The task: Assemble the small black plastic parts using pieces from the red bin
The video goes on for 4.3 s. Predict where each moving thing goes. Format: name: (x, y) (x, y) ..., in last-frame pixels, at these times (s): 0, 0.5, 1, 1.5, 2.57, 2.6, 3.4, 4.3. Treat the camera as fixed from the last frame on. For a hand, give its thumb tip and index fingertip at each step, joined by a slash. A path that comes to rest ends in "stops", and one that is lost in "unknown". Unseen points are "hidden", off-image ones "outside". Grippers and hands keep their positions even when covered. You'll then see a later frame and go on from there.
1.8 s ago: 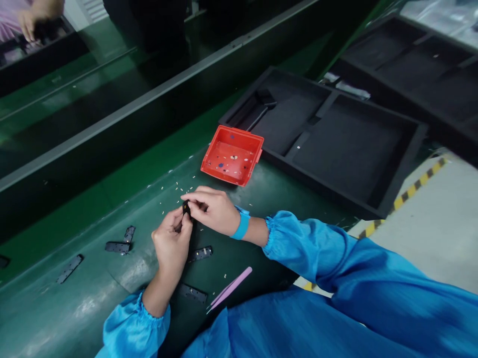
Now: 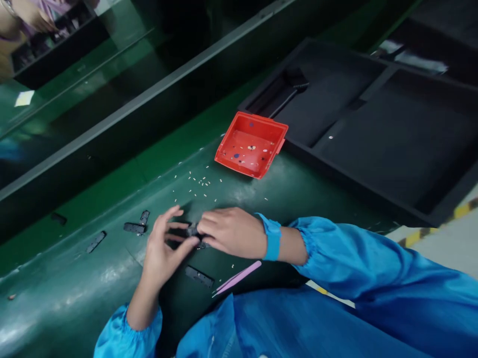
small black plastic part: (194, 231) (208, 243) stops
small black plastic part: hidden hidden (93, 166) (193, 195) (197, 198) stops
left hand: (198, 237)/(189, 217) (128, 184)/(139, 180) (103, 167)/(95, 166) (202, 199)/(202, 195) (204, 203)/(207, 204) (204, 203)/(207, 205) (203, 201)/(205, 197) (204, 200)/(205, 195)
right hand: (203, 236)/(204, 236) (206, 256)/(204, 246) (196, 244)/(204, 237) (202, 196)/(201, 197) (200, 197)/(201, 199) (201, 198)/(202, 199) (197, 195)/(199, 197) (198, 194)/(200, 197)

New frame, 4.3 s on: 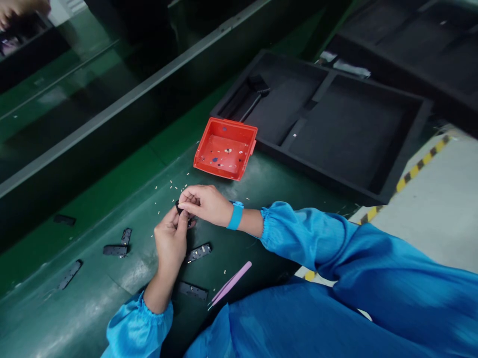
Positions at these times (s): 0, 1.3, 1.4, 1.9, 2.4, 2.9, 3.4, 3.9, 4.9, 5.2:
small black plastic part: (180, 208) (179, 206) (179, 207) (180, 207) (177, 205) (179, 224) (189, 261) (196, 255) stops
small black plastic part: (65, 220) (65, 220) (65, 220) (65, 220) (65, 220) (65, 220) (65, 220) (75, 196) (151, 220) (147, 225)
left hand: (188, 210)/(189, 204) (186, 211)/(186, 203) (186, 211)/(186, 203) (187, 211)/(187, 203) (185, 211)/(183, 201) (174, 228)/(170, 216) (148, 240)/(158, 225) (105, 195)/(102, 192) (184, 212)/(187, 209) (177, 210)/(185, 214)
right hand: (180, 205)/(183, 207) (178, 208)/(172, 204) (181, 206)/(171, 203) (177, 207)/(174, 205) (179, 211)/(177, 203) (187, 234)/(188, 231) (200, 278)/(194, 258) (180, 243)/(186, 238) (184, 208)/(174, 205) (184, 206)/(170, 200)

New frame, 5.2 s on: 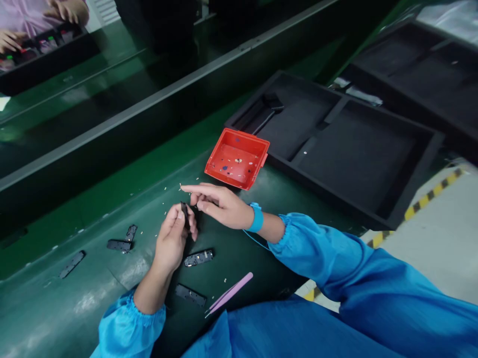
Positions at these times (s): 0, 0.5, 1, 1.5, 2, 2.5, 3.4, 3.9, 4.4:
small black plastic part: (185, 215) (189, 210) (188, 211) (188, 210) (188, 209) (189, 209) (183, 211) (186, 262) (200, 256)
left hand: (186, 211)/(192, 215) (196, 214)/(197, 211) (195, 215)/(197, 207) (194, 216)/(197, 210) (194, 212)/(195, 206) (197, 214)/(198, 206) (189, 212)/(186, 205) (192, 266)/(189, 246) (79, 221)/(90, 205)
right hand: (194, 207)/(180, 200) (189, 206)/(190, 206) (189, 210)/(184, 205) (189, 210)/(184, 207) (195, 201)/(188, 196) (187, 210)/(186, 206) (192, 216)/(190, 212) (198, 261)/(201, 259) (195, 264)/(198, 248)

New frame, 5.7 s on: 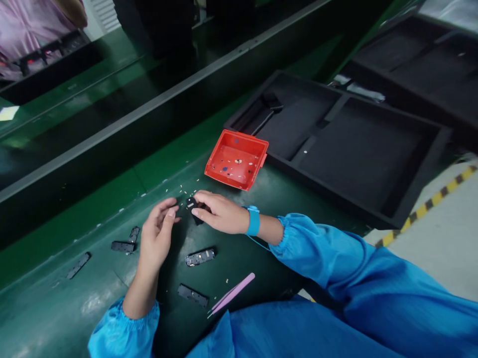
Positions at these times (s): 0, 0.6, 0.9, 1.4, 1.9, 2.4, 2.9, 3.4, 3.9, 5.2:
small black plastic part: (197, 210) (190, 212) (189, 215) (190, 214) (188, 214) stops
left hand: (181, 213)/(178, 201) (195, 218)/(192, 209) (196, 219)/(191, 211) (195, 217)/(193, 210) (195, 219)/(195, 209) (191, 219)/(192, 207) (194, 214)/(193, 205) stops
right hand: (192, 213)/(194, 214) (193, 213)/(189, 203) (188, 214)/(194, 207) (190, 211)/(197, 205) (196, 214)/(194, 217) (193, 213)/(194, 214) (191, 210)/(191, 205) (186, 212)/(191, 210) (194, 208)/(198, 206) (185, 214)/(190, 207)

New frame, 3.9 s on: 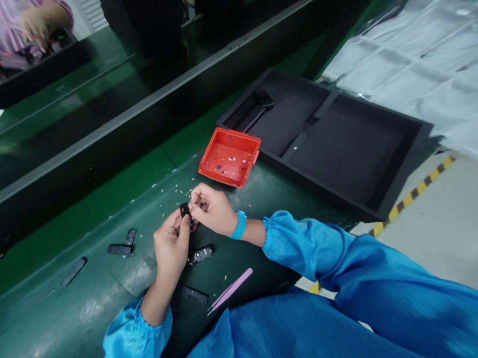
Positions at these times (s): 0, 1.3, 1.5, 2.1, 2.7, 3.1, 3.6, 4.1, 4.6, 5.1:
small black plastic part: (185, 211) (185, 210) (186, 211) (185, 260) (199, 255) stops
small black plastic part: hidden hidden hidden hidden hidden hidden (147, 184) (180, 211) (183, 212) (184, 212)
left hand: (189, 215)/(189, 206) (191, 216)/(191, 207) (189, 219)/(192, 209) (190, 262)/(175, 239) (108, 162)/(111, 154) (119, 165)/(115, 155) (138, 183)/(138, 179) (188, 215)/(191, 215) (191, 216)/(195, 211) (190, 217)/(194, 211)
right hand: (190, 208)/(194, 205) (181, 214)/(186, 207) (185, 217)/(189, 210) (194, 256)/(196, 256) (181, 248)/(189, 239) (181, 240)/(189, 236) (181, 211)/(178, 205) (185, 210)/(177, 202) (186, 211)/(178, 206) (184, 210)/(177, 207)

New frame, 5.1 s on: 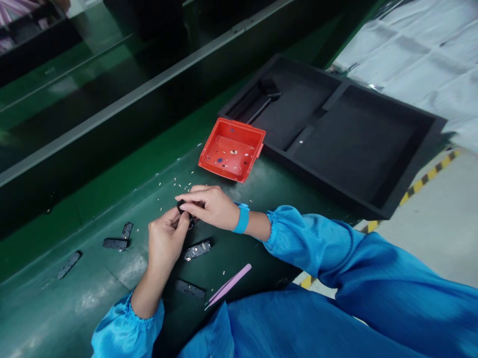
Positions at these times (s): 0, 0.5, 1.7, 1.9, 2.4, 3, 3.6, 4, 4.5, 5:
small black plastic part: (182, 207) (183, 207) (184, 208) (184, 208) (182, 212) (187, 259) (200, 253) stops
small black plastic part: hidden hidden hidden hidden hidden hidden hidden (151, 195) (175, 210) (183, 209)
left hand: (188, 212)/(192, 207) (190, 212)/(192, 208) (191, 212)/(196, 212) (191, 214)/(196, 214) (186, 217)/(187, 217) (191, 265)/(191, 254) (94, 180)/(88, 176) (148, 190)/(149, 182) (184, 212)/(189, 213) (189, 213)/(194, 213)
right hand: (182, 205)/(175, 202) (189, 199)/(177, 198) (184, 209)/(180, 205) (181, 210)/(181, 207) (183, 215)/(183, 207) (201, 255)/(201, 260) (193, 256)/(197, 248) (182, 212)/(181, 204) (183, 210)/(177, 196) (183, 208)/(179, 205)

